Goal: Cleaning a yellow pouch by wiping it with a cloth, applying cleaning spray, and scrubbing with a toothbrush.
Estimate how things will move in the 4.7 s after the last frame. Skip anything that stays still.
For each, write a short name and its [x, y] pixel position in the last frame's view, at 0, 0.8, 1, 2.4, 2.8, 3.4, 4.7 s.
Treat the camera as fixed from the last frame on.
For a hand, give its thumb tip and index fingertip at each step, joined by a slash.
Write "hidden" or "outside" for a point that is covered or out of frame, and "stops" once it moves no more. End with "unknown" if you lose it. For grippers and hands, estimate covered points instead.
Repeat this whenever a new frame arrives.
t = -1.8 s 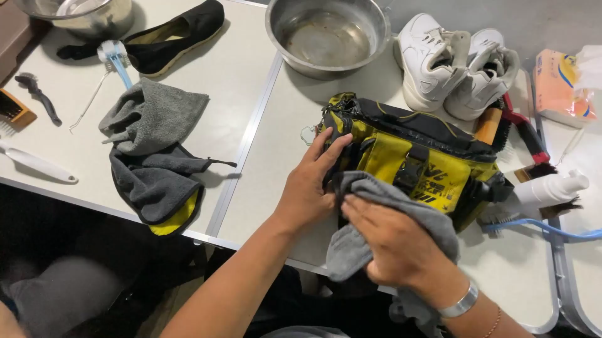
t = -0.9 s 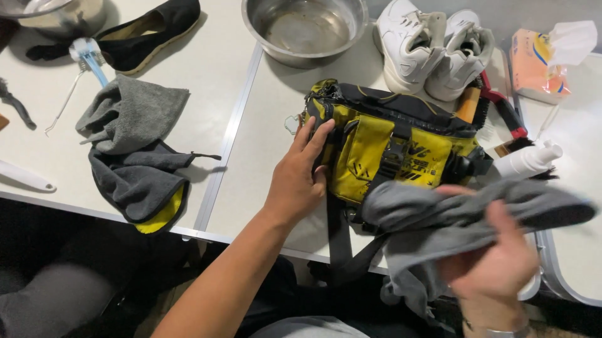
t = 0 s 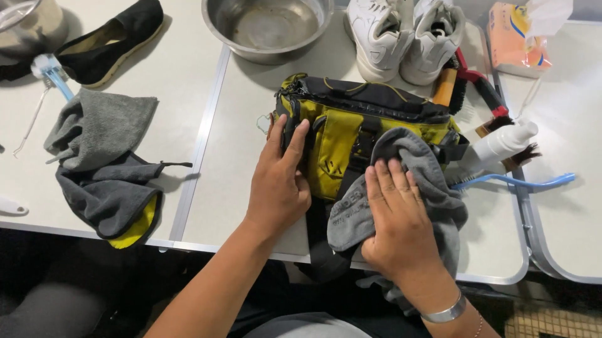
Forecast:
yellow and black waist pouch: [362, 139] [371, 142] [374, 139] [373, 144] [372, 145] [374, 146] [371, 160]
long gray cloth: [400, 207] [479, 237] [416, 209] [424, 224] [411, 218] [406, 229] [391, 232]
left hand: [294, 175]/[304, 123] [351, 190]/[351, 164] [361, 191]/[353, 153] [379, 173]/[381, 159] [378, 167]/[383, 165] [383, 180]/[388, 176] [350, 191]/[377, 162]
right hand: [381, 226]/[368, 171] [473, 240]/[480, 218] [388, 213]/[384, 196] [393, 223]/[413, 214] [375, 231]/[376, 212] [363, 198]/[359, 165] [381, 217]/[358, 182]

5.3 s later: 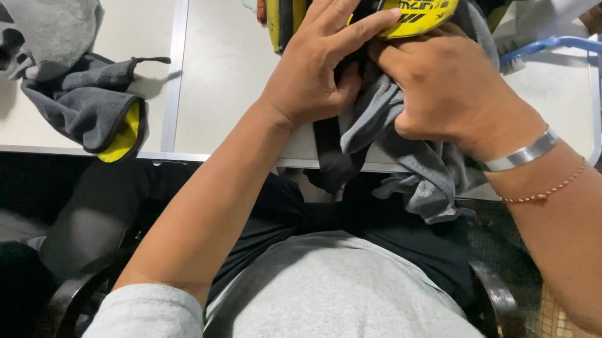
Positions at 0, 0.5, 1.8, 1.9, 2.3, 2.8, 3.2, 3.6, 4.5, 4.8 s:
yellow and black waist pouch: [395, 14] [392, 22] [396, 43] [396, 43] [386, 6] [380, 13] [343, 38] [340, 37] [335, 34] [331, 39]
long gray cloth: [419, 122] [438, 111] [438, 124] [438, 123] [442, 126] [447, 120] [442, 125] [434, 127] [428, 119] [426, 121]
left hand: [353, 59]/[392, 14] [356, 57]/[392, 19] [387, 79]/[408, 15] [389, 78]/[408, 14] [424, 48]/[448, 46] [429, 63]/[432, 54] [418, 65]/[432, 57] unknown
right hand: [412, 100]/[398, 74] [443, 132]/[420, 76] [442, 127]/[426, 97] [445, 129]/[429, 98] [460, 132]/[444, 108] [467, 135]/[459, 106] [460, 134]/[450, 87] [439, 134]/[437, 78] [445, 104]/[430, 61] [440, 103]/[417, 67]

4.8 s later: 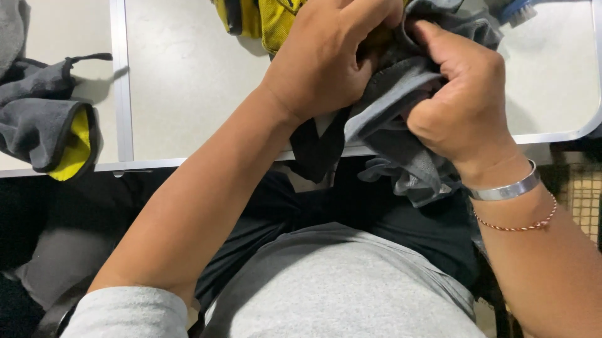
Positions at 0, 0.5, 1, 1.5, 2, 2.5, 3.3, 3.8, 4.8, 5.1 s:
yellow and black waist pouch: [287, 14] [292, 3] outside outside outside outside outside outside outside outside
long gray cloth: [409, 99] [396, 106] [394, 98] [405, 89] [411, 84] [412, 92] [425, 92] [423, 92] [464, 48] [443, 83]
right hand: [424, 76]/[393, 36] [438, 85]/[417, 70] [418, 74]/[387, 45] [412, 68]/[392, 54] [410, 54]/[403, 40] [413, 77]/[401, 59] [417, 82]/[397, 52] [391, 98]/[401, 50] [432, 19]/outside [408, 35]/[395, 24]

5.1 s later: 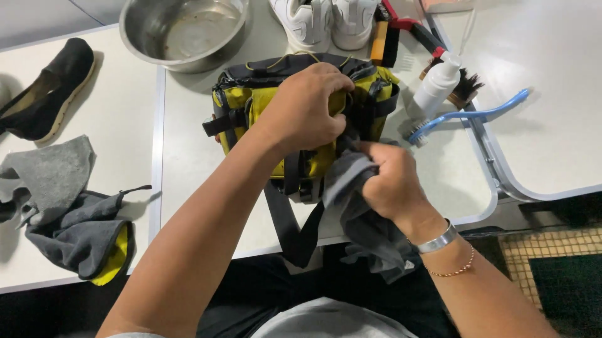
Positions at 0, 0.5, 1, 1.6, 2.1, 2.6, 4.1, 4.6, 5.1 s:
yellow and black waist pouch: [306, 122] [300, 116] [301, 116] [304, 119] [303, 117] [296, 115] stops
long gray cloth: [362, 207] [515, 217] [538, 154] [556, 106] stops
blue long-handled brush: [468, 115] [468, 115] [468, 115] [476, 131] [533, 149] [449, 151] [380, 198] [369, 193] [432, 144]
left hand: [339, 115]/[351, 85] [354, 144]/[351, 81] [340, 130]/[344, 79] [340, 132]/[344, 81] [345, 131]/[373, 92] [351, 114]/[350, 90] [334, 125]/[379, 110] [333, 123]/[377, 109] [328, 117]/[379, 112]
right hand: [348, 167]/[341, 159] outside unknown

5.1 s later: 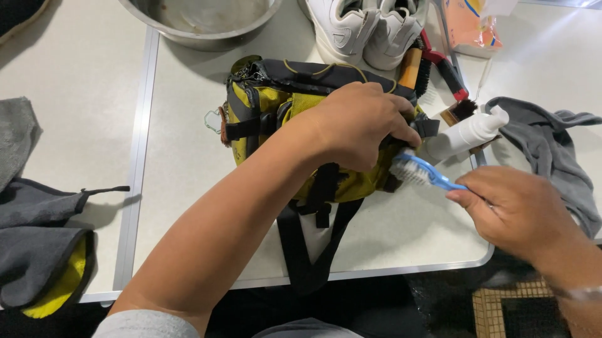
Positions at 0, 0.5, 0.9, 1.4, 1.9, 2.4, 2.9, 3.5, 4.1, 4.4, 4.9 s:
yellow and black waist pouch: [325, 130] [323, 128] [325, 130] [325, 129] [330, 131] [331, 133] [328, 130] [330, 135] [338, 138] [350, 140] [347, 137]
blue long-handled brush: [461, 190] [458, 173] [439, 199] [450, 173] [433, 237] [423, 223] stops
white foam pump bottle: [468, 134] [468, 134] [468, 134] [468, 134] [468, 134] [472, 131] [476, 155] [474, 162] [496, 177] [499, 169] [508, 159]
left hand: [366, 143]/[419, 149] [375, 155]/[419, 148] [370, 150]/[419, 147] [371, 151]/[420, 149] [362, 141]/[421, 144] [364, 148]/[408, 141] [366, 174]/[402, 157] [375, 182]/[403, 149] [413, 109]/[413, 96] [424, 131]/[412, 116] [396, 94]/[387, 98]
right hand: [450, 196]/[464, 198] [436, 181]/[457, 202] [427, 195]/[449, 212] [431, 187]/[450, 205] [420, 240]/[427, 233] [444, 145]/[497, 117] [451, 157]/[495, 106] [443, 182]/[458, 128] [453, 185]/[488, 137] [455, 172]/[488, 122] [451, 173]/[487, 118]

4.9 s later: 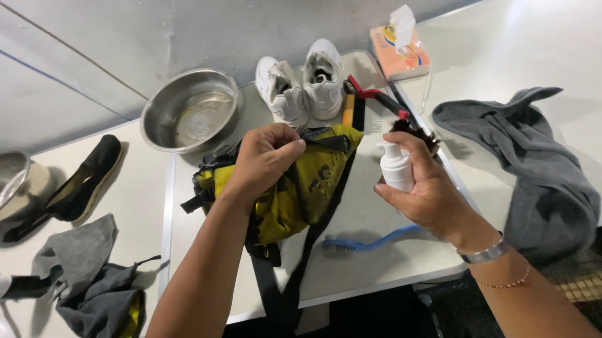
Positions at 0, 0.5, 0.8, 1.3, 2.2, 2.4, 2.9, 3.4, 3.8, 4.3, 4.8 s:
yellow and black waist pouch: [277, 186] [251, 200] [249, 199] [254, 184] [251, 181] [243, 178] [249, 182] [259, 186] [271, 186] stops
blue long-handled brush: [376, 243] [376, 243] [376, 243] [376, 243] [376, 243] [376, 243] [376, 243] [406, 249] [386, 204] [354, 216] [378, 197]
white foam pump bottle: [397, 169] [319, 207] [287, 215] [262, 198] [287, 180] [370, 133] [348, 135] [339, 142] stops
left hand: [302, 146]/[301, 149] [268, 162]/[256, 156] [269, 160]/[250, 149] [256, 143]/[240, 127] [269, 144]/[250, 128] [249, 142]/[232, 128] [260, 146]/[244, 130] [296, 164]/[278, 149] [316, 175]/[317, 164] [317, 175]/[325, 166] [318, 176]/[326, 167]
right hand: [378, 190]/[387, 138] [327, 222]/[319, 176] [311, 223]/[290, 183] [316, 198]/[285, 156] [332, 187]/[343, 104] [405, 135]/[419, 79] [372, 154]/[379, 119] [405, 257]/[405, 252] [380, 214]/[387, 196] [332, 223]/[350, 214] [347, 206]/[367, 202]

